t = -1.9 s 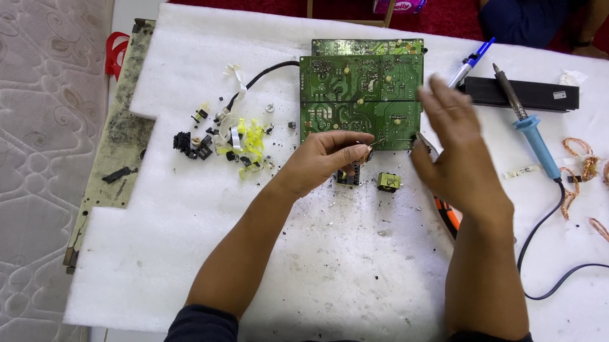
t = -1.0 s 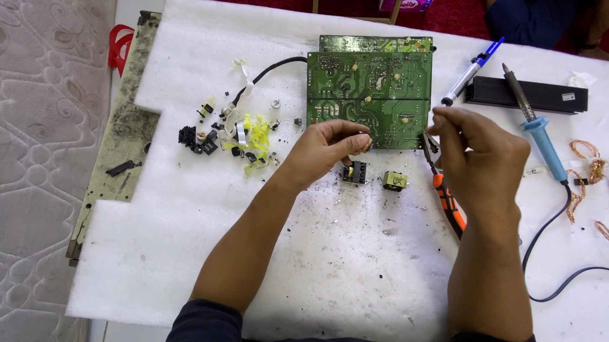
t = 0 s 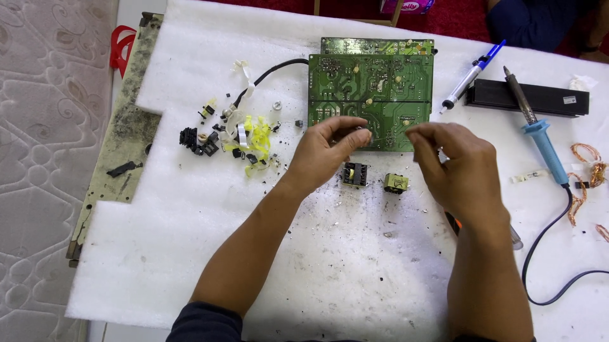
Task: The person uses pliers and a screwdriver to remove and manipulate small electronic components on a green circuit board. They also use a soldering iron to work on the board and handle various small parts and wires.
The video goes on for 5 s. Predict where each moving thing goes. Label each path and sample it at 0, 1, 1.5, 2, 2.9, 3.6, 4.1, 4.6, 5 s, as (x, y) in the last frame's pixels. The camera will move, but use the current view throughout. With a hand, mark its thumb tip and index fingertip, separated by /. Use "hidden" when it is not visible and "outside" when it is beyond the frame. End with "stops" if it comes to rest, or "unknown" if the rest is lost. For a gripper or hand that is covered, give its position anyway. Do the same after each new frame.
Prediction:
small copper-wound transformer bobbin: (363, 136) (361, 126) (339, 131) (372, 167) (376, 153) (358, 119) (354, 119) (376, 142) (365, 124)
thin copper wire strand: (400, 132) (378, 152) (402, 149) (428, 145) (387, 149) (392, 142) (391, 127) (462, 149) (387, 146)
left hand: (365, 136)/(366, 124) (355, 125)/(360, 113) (340, 125)/(350, 118) (389, 181)/(403, 160) (377, 165)/(381, 112) (364, 135)/(364, 114) (360, 133)/(359, 111) (375, 153)/(375, 128) (363, 133)/(369, 121)
right hand: (411, 141)/(409, 135) (392, 165)/(386, 153) (512, 121)/(506, 113) (456, 148)/(450, 138) (394, 157)/(389, 143) (407, 147)/(405, 142) (447, 134)/(449, 113) (386, 148)/(386, 143) (399, 151)/(394, 154)

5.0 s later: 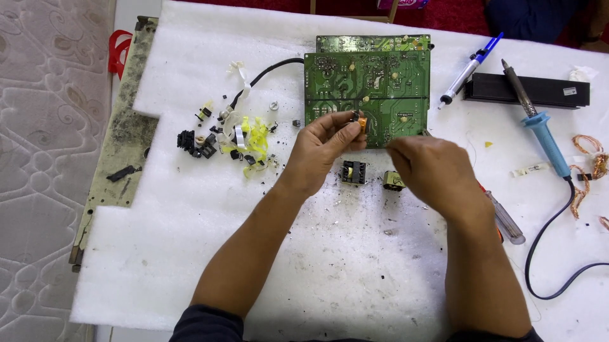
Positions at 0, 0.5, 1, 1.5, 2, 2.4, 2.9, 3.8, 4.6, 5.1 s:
small copper-wound transformer bobbin: (359, 122) (334, 103) (367, 140) (361, 132) (355, 125) (363, 130) (351, 125) (361, 134) (340, 122) (357, 140)
thin copper wire strand: (383, 143) (408, 131) (382, 137) (433, 108) (409, 118) (392, 125) (451, 112) (374, 133) (442, 124) (388, 145)
left hand: (358, 131)/(363, 119) (327, 111)/(331, 101) (363, 154)/(369, 133) (357, 141)/(360, 128) (360, 141)/(356, 117) (363, 147)/(364, 125) (340, 130)/(342, 120) (363, 146)/(364, 114) (336, 131)/(339, 116) (352, 151)/(360, 126)
right hand: (395, 148)/(390, 151) (432, 134)/(428, 138) (389, 143)/(387, 135) (446, 113)/(444, 106) (390, 146)/(380, 116) (399, 126)/(397, 124) (474, 109)/(474, 107) (376, 145)/(375, 130) (464, 125)/(463, 123) (429, 137)/(424, 107)

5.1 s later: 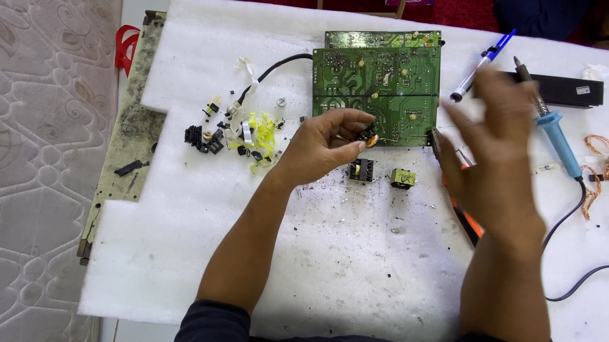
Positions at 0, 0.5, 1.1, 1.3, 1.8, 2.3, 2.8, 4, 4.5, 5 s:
small copper-wound transformer bobbin: (368, 136) (354, 115) (353, 116) (338, 104) (373, 137) (364, 125) (371, 126) (364, 121) (371, 127) (370, 132)
thin copper wire strand: (400, 142) (379, 151) (420, 134) (452, 126) (389, 136) (449, 108) hidden (391, 143) (389, 139) (384, 146)
left hand: (363, 147)/(371, 122) (352, 126)/(355, 108) (353, 128)/(352, 107) (334, 110)/(336, 97) (366, 144)/(368, 117) (357, 132)/(358, 116) (366, 135)/(373, 109) (352, 122)/(365, 120) (358, 127)/(372, 123) (360, 128)/(378, 113)
right hand: (442, 134)/(438, 103) (390, 161)/(386, 155) (442, 138)/(442, 133) (480, 136)/(476, 128) (401, 139)/(394, 132) (464, 115)/(460, 106) (417, 140)/(422, 103) (404, 150)/(402, 143) (409, 148)/(398, 135) (392, 157)/(399, 148)

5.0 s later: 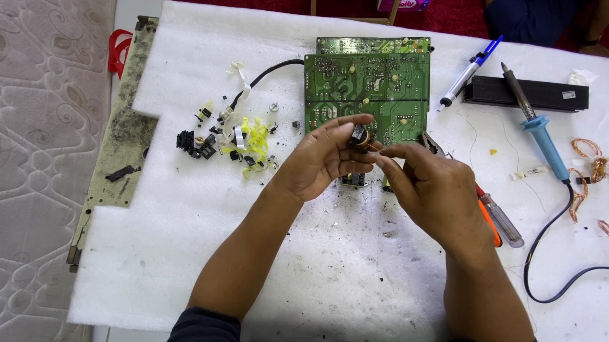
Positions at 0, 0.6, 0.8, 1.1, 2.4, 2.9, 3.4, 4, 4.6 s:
small copper-wound transformer bobbin: (362, 138) (361, 138) (356, 131) (358, 131) (341, 125) (334, 122) (314, 119) (343, 263) (358, 143)
thin copper wire strand: (377, 151) (372, 159) (372, 161) (383, 156) (413, 235) (429, 261) (471, 138) stops
left hand: (352, 134)/(369, 119) (354, 133)/(368, 124) (349, 128)/(358, 120) (352, 142)/(365, 120) (325, 122)/(337, 115) (319, 111)/(338, 117) (308, 109)/(326, 115) (349, 258)/(365, 260) (344, 128)/(360, 132)
right hand: (383, 163)/(390, 153) (381, 170)/(377, 161) (381, 172)/(379, 164) (401, 163)/(395, 155) (565, 110)/(573, 104) unknown

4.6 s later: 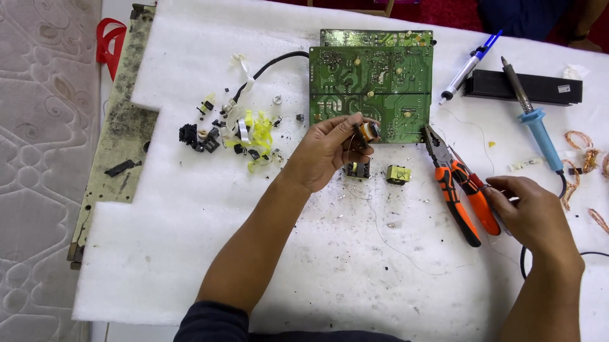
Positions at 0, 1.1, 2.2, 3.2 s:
small copper-wound transformer bobbin: (367, 132) (366, 137) (360, 133) (352, 127)
screwdriver with red and clear handle: (482, 188) (512, 170) (584, 170) (375, 165)
left hand: (355, 117)/(369, 121) (364, 120)/(377, 126) (359, 114)/(374, 122) (351, 103)/(360, 106)
right hand: (489, 190)/(485, 184) (503, 184)/(511, 165) (601, 140)/(572, 140) (371, 160)/(361, 120)

